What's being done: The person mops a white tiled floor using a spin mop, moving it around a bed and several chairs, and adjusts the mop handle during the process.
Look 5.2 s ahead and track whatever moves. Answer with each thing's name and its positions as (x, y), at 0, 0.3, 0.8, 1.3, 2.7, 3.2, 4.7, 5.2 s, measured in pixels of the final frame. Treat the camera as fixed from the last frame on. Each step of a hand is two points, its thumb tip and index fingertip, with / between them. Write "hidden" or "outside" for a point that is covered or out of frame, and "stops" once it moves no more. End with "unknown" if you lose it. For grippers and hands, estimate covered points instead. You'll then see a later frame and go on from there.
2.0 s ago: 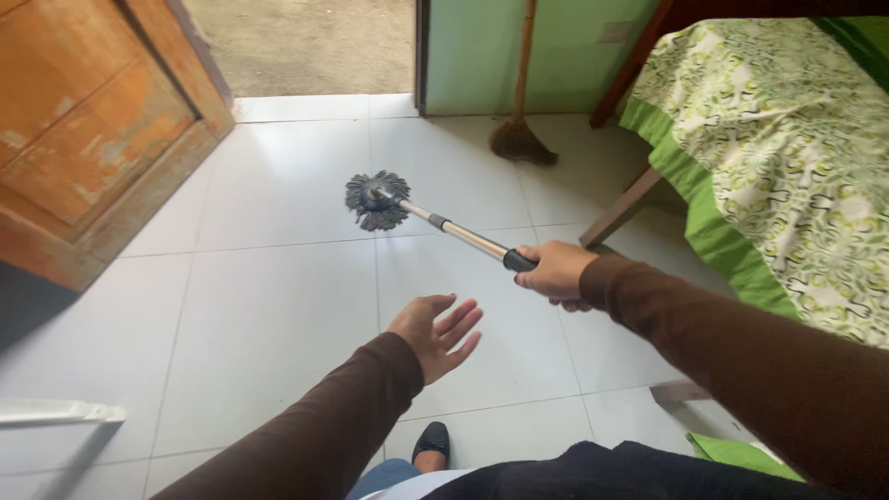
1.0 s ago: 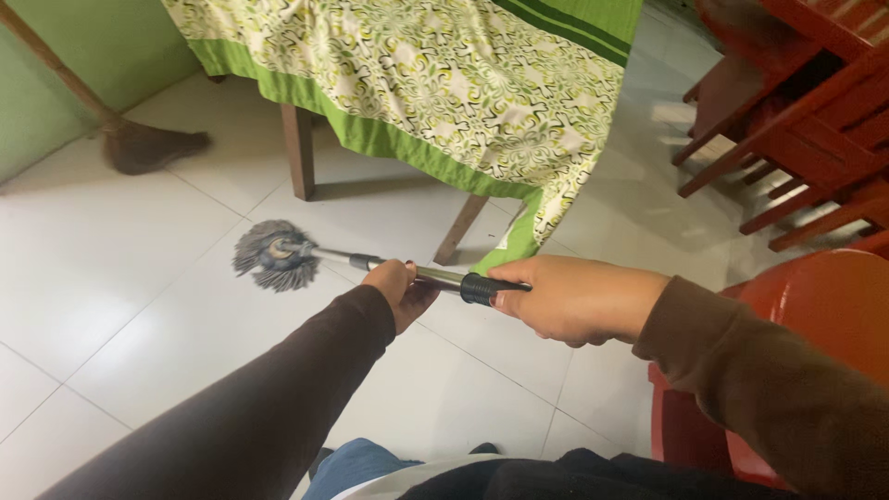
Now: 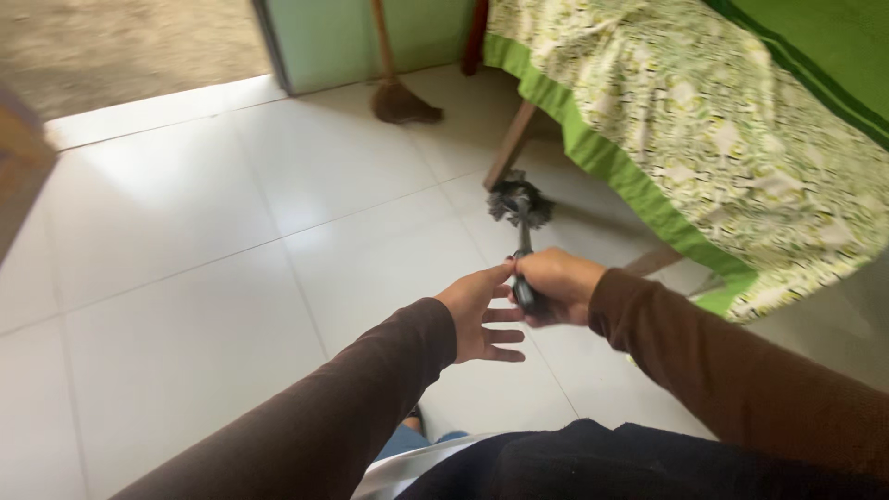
spin mop with grey head and metal handle: (524, 243) (464, 278) (313, 334) (316, 293) (284, 216) (536, 226) (385, 290) (213, 368)
left hand: (508, 267)/(513, 294) (412, 276)/(443, 315) (131, 388)/(144, 416) (171, 337)/(175, 342) (263, 205)/(253, 225) (457, 242)/(441, 246) (330, 342)/(335, 349) (119, 383)/(124, 407)
right hand: (513, 267)/(508, 282) (402, 311)/(395, 339) (189, 453)/(155, 338) (200, 344)/(237, 321) (273, 232)/(304, 220) (461, 254)/(468, 238) (381, 319)/(395, 316) (218, 348)/(208, 374)

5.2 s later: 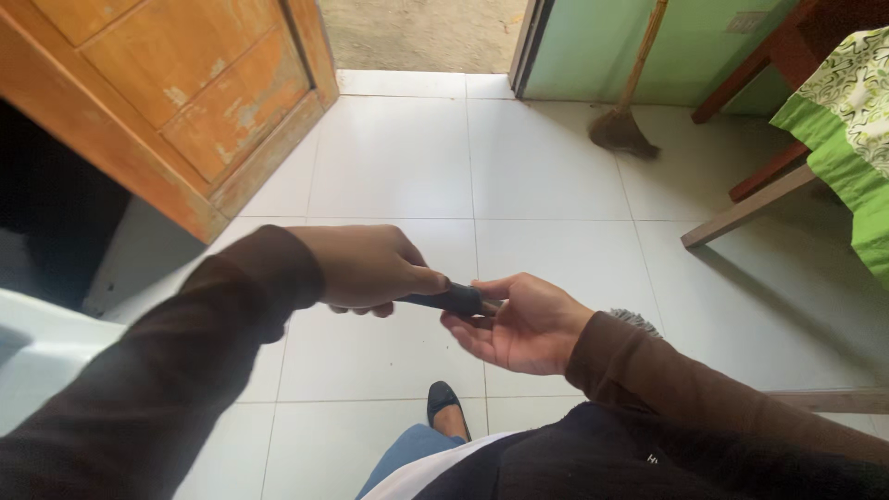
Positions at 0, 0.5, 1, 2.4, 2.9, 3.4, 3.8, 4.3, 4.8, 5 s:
spin mop with grey head and metal handle: (486, 304) (568, 479) outside outside outside outside outside outside outside outside
left hand: (451, 286)/(424, 307) outside outside outside outside outside outside outside outside outside
right hand: (479, 289)/(460, 308) (553, 442)/(547, 462) outside outside unknown

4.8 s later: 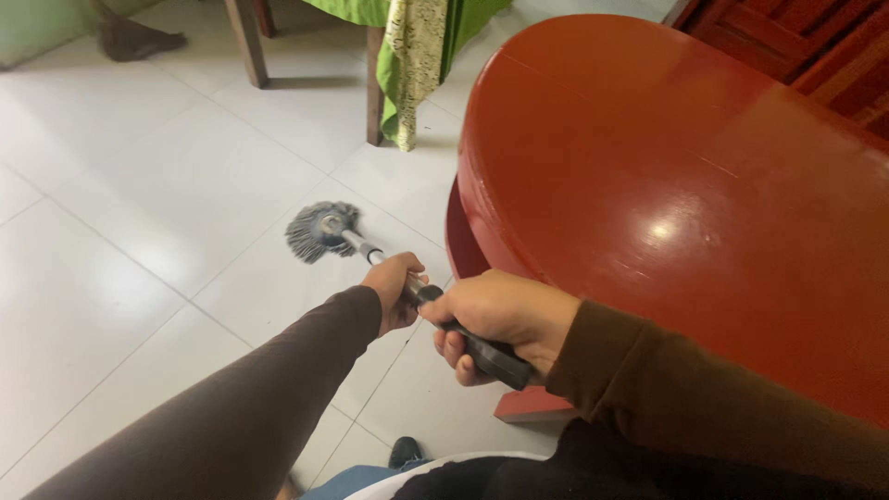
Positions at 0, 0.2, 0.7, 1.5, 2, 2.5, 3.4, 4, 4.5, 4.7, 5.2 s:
spin mop with grey head and metal handle: (374, 256) (387, 242) (381, 128) (324, 56) (295, 120) (229, 169) (338, 68) (192, 125) (163, 159) (166, 148) (196, 82)
left hand: (420, 265)/(419, 276) (423, 251)/(426, 265) (380, 238)/(390, 241) (355, 104)/(362, 130) (363, 159)/(367, 164) (295, 191)/(306, 201) (383, 107)/(383, 113) (259, 150)/(266, 159) (238, 150)/(255, 156) (241, 131)/(255, 142) (257, 114)/(266, 121)
right hand: (427, 305)/(435, 325) (435, 275)/(440, 312) (426, 143)/(436, 156) (408, 125)/(408, 121) (423, 134)/(412, 143) (333, 107)/(352, 136) (417, 72)/(408, 86) (314, 96)/(295, 112) (277, 60)/(271, 88) (280, 45)/(273, 75) (265, 38)/(272, 63)

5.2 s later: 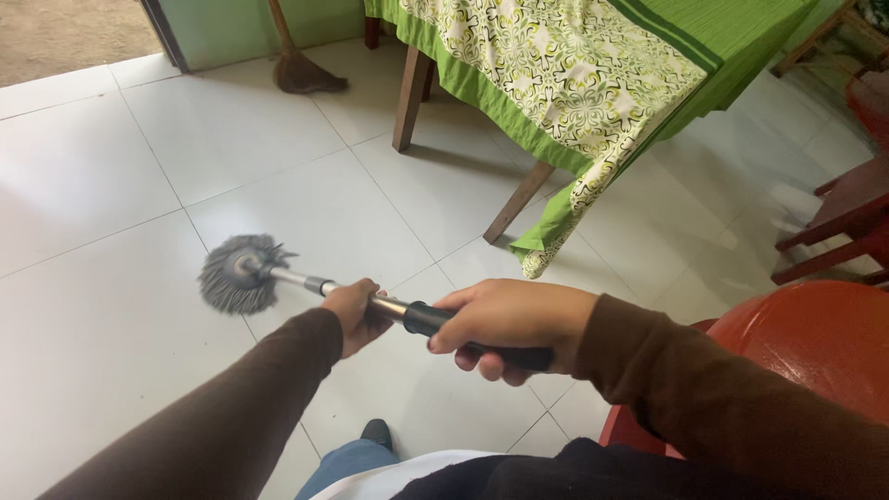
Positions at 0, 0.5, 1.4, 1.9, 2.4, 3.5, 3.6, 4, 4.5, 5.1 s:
spin mop with grey head and metal handle: (321, 286) (341, 295) (257, 381) (197, 426) outside outside outside outside outside outside
left hand: (374, 287)/(381, 293) (403, 292)/(409, 299) (343, 337)/(358, 341) (282, 389)/(297, 402) (318, 456)/(325, 468) outside outside outside outside outside
right hand: (439, 350)/(429, 346) (492, 362)/(462, 329) (446, 351)/(412, 328) (378, 429)/(352, 394) outside outside outside outside outside outside

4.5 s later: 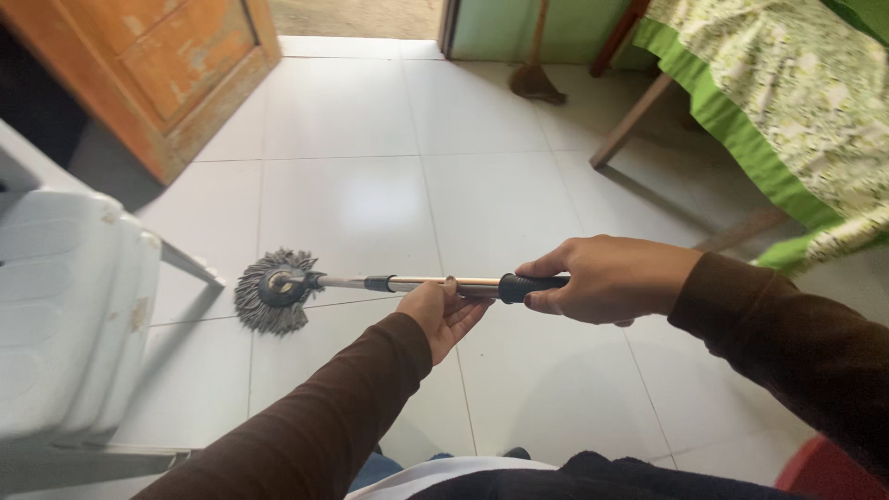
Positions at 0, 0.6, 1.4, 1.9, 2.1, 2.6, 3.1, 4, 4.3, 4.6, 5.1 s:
spin mop with grey head and metal handle: (381, 283) (261, 233) (297, 155) (274, 128) (265, 125) (234, 104) (230, 107) (255, 69) (212, 68) (198, 63) (228, 50)
left hand: (447, 282)/(471, 287) (332, 256)/(358, 261) (354, 177)/(371, 184) (342, 159)/(351, 170) (335, 157)/(344, 168) (309, 136)/(318, 146) (299, 146)/(305, 156) (318, 109)/(322, 120) (293, 108)/(299, 121) (280, 98)/(288, 111) (301, 78)/(304, 88)
right hand: (526, 308)/(521, 281) (344, 266)/(348, 256) (387, 171)/(385, 169) (389, 149)/(351, 134) (376, 145)/(344, 135) (326, 122)/(311, 104) (294, 130)/(302, 120) (284, 92)/(299, 104) (270, 82)/(281, 89) (273, 65)/(270, 76) (306, 40)/(308, 54)

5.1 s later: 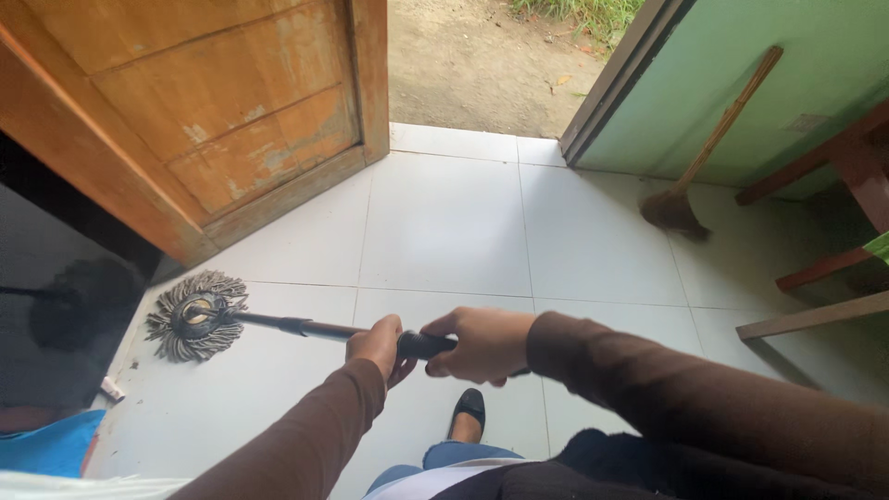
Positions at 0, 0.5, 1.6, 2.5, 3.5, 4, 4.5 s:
spin mop with grey head and metal handle: (296, 326) (423, 234) (335, 336) (352, 464) (656, 347) (569, 166) (534, 99)
left hand: (399, 324)/(402, 335) (495, 254)/(494, 266) (403, 360)/(405, 367) (458, 434)/(459, 439) (704, 390)/(700, 399) (584, 193)/(595, 228) (529, 165)/(529, 179)
right hand: (433, 373)/(425, 351) (539, 290)/(529, 275) (408, 493)/(409, 462) outside/(514, 491) (821, 490)/(783, 434) (644, 223)/(629, 211) (582, 146)/(574, 154)

